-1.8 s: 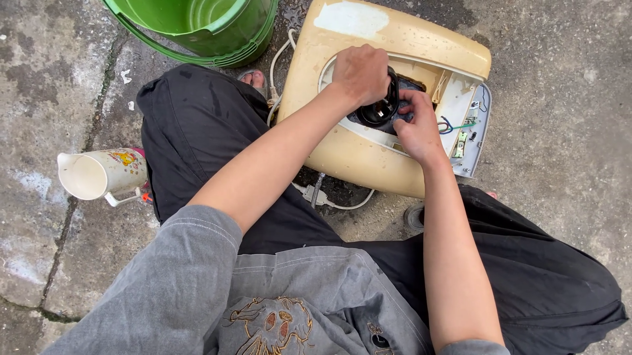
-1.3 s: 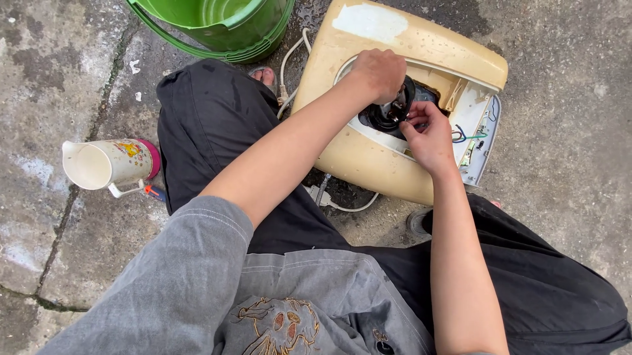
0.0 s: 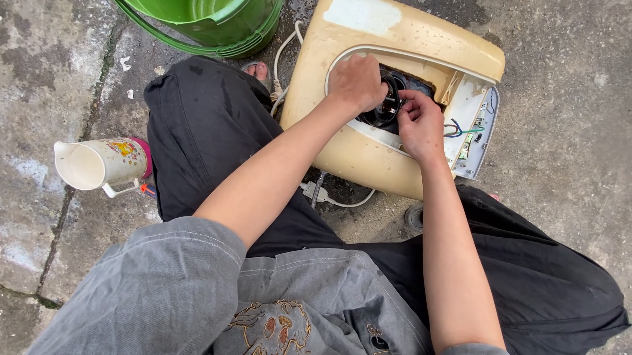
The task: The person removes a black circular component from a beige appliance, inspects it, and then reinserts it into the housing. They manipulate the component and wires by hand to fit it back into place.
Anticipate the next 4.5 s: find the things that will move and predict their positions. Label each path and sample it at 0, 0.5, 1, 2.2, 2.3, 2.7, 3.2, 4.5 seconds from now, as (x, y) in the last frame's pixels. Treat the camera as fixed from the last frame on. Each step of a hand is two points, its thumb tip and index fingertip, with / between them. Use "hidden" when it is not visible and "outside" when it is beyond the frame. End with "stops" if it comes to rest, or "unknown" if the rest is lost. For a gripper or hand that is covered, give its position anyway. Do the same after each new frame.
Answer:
black circular ring component: (382, 101) (382, 99) (381, 103) (392, 111) (391, 113) (395, 120) (389, 116) (390, 124)
left hand: (378, 82)/(366, 80) (379, 85)/(371, 85) (380, 85)/(370, 87) (392, 93)/(389, 95) (392, 92)/(389, 93) (396, 107)/(387, 96) (396, 98)/(389, 96) (392, 98)/(386, 105)
right hand: (404, 113)/(398, 97) (401, 122)/(395, 97) (397, 127)/(396, 101) (390, 127)/(398, 116) (391, 126)/(399, 113) (403, 127)/(406, 121) (395, 131)/(397, 123) (388, 121)/(405, 118)

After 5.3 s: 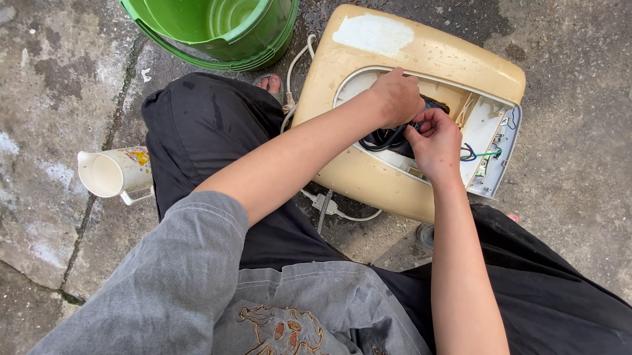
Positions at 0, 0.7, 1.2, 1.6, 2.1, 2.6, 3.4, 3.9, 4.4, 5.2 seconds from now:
black circular ring component: (391, 131) (394, 129) (394, 128) (392, 128) (418, 106) (400, 125) (412, 122) (413, 108) (415, 110) (411, 106)
left hand: (399, 109)/(400, 110) (411, 106)/(406, 107) (410, 106)/(407, 109) (397, 115)/(402, 117) (427, 77)/(430, 82) (414, 106)/(416, 101) (436, 117)/(447, 113) (423, 89)/(445, 89) (451, 108)/(436, 117) (417, 104)/(429, 102)
right hand: (408, 132)/(414, 123) (408, 133)/(415, 124) (403, 132)/(410, 130) (405, 130)/(412, 142) (398, 134)/(408, 129) (413, 126)/(417, 122) (415, 119)/(416, 122) (408, 114)/(416, 119) (413, 113)/(410, 121) (419, 119)/(413, 122)

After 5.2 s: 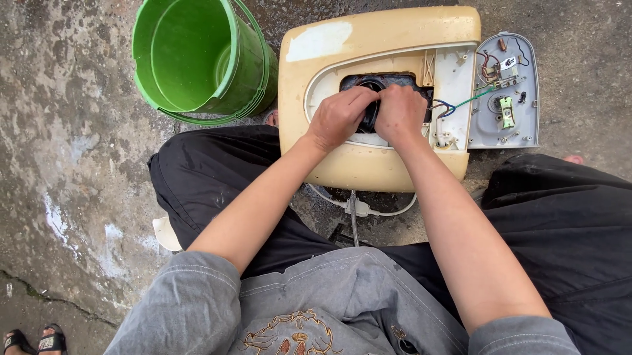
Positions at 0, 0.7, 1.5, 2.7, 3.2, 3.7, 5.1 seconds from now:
left hand: (366, 100)/(375, 95) (368, 117)/(366, 112) (375, 104)/(366, 101) (370, 129)/(354, 119) (366, 127)/(357, 120) (347, 112)/(351, 100) (360, 120)/(356, 108)
right hand: (390, 109)/(386, 115) (387, 110)/(388, 113) (390, 117)/(390, 122) (375, 106)/(377, 120) stops

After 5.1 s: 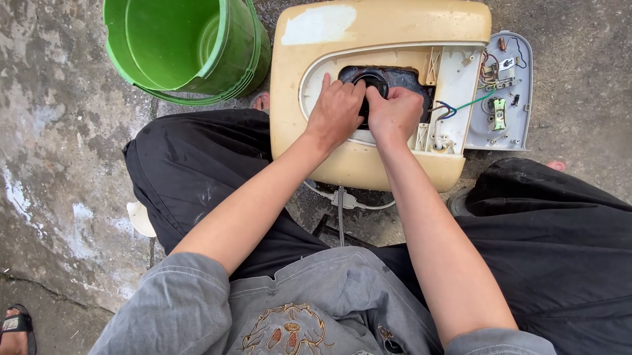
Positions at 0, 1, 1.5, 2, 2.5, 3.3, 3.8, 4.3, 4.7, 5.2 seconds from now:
black circular ring component: (369, 92) (370, 100) (370, 99) (370, 101) (366, 102) stops
left hand: (358, 114)/(354, 101) (367, 129)/(354, 134) (356, 110)/(348, 114) (362, 120)/(354, 123) (359, 122)/(352, 121) (356, 112)/(354, 129) (355, 116)/(348, 122) (350, 118)/(349, 123) (350, 121)/(351, 122) (351, 115)/(353, 120)
right hand: (378, 98)/(377, 106) (381, 98)/(382, 103) (377, 99)/(381, 104) (375, 100)/(377, 106) (372, 102)/(372, 110) (381, 101)/(382, 107) (374, 113)/(378, 115) (364, 123)/(377, 120) (364, 137)/(378, 113) (371, 119)/(382, 97)

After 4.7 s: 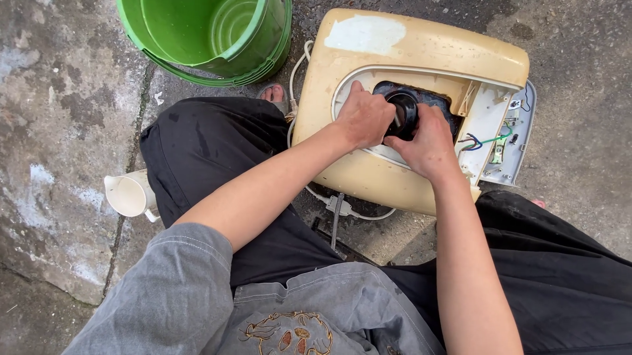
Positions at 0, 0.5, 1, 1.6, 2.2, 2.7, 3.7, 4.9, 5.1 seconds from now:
left hand: (377, 121)/(377, 123) (380, 116)/(381, 121) (382, 118)/(381, 124) (390, 121)/(397, 106) (395, 112)/(391, 118) (393, 104)/(395, 110) (392, 109)/(388, 116) (401, 114)/(393, 110) (406, 112)/(394, 112)
right hand: (392, 141)/(410, 119) (404, 124)/(419, 104) (403, 120)/(408, 94) (397, 117)/(398, 109) (403, 144)/(409, 124) (394, 144)/(396, 120) (390, 143)/(395, 134) (394, 131)/(406, 129) (401, 135)/(407, 125)

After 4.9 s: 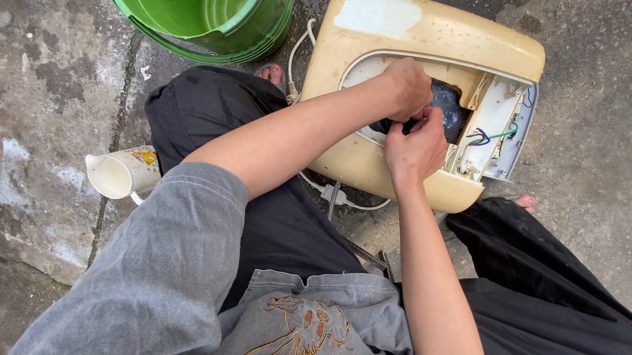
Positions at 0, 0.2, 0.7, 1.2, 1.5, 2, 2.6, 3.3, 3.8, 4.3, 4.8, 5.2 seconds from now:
black circular ring component: (407, 110) (407, 110) (405, 108) (407, 107) (406, 112) (401, 110) (401, 109) (395, 100) (401, 94) stops
left hand: (407, 105)/(399, 101) (413, 103)/(400, 103) (402, 103)/(394, 104) (397, 106)/(390, 107) (397, 103)/(386, 103) (396, 105)/(384, 103) (397, 107)/(387, 102) (399, 108)/(389, 113) (388, 109)/(382, 117) (386, 116)/(384, 124) (398, 112)/(386, 117) (399, 102)/(388, 111)
right hand: (403, 120)/(415, 119) (410, 125)/(417, 115) (418, 109)/(431, 108) (418, 104)/(421, 104) (413, 121)/(413, 109) (409, 133)/(411, 115) (405, 131)/(423, 139) (420, 139)/(415, 123) (423, 122)/(420, 105) (405, 90)/(428, 63) (400, 87)/(428, 58) (422, 79)/(435, 56)

